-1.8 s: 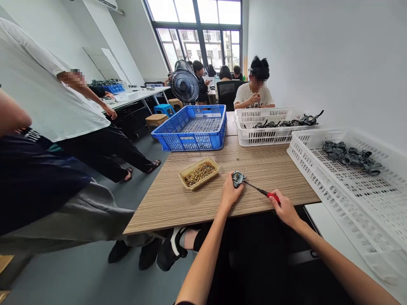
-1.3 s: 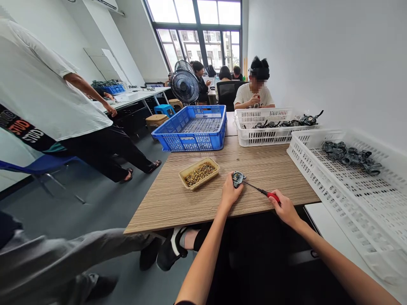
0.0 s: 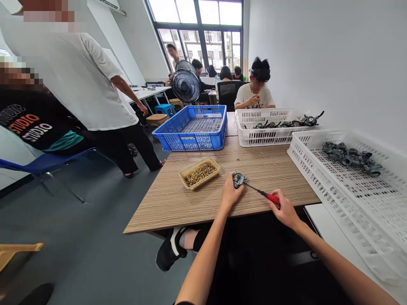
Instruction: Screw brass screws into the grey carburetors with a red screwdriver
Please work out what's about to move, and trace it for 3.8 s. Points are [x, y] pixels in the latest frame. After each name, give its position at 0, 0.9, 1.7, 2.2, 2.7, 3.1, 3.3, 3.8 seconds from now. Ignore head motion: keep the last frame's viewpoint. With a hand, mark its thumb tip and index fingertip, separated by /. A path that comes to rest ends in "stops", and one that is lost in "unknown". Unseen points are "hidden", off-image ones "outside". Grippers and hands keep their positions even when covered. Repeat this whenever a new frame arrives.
red-handled screwdriver: [266, 195] [266, 195] [267, 195] [267, 195] [266, 194] [271, 191] [274, 185] [270, 185]
right hand: [269, 199]/[271, 197] [269, 198]/[272, 197] [269, 199]/[272, 198] [269, 198]/[271, 198] [270, 196]/[271, 200] [275, 193]/[275, 196] [278, 188]/[279, 192] [249, 185]/[253, 174]

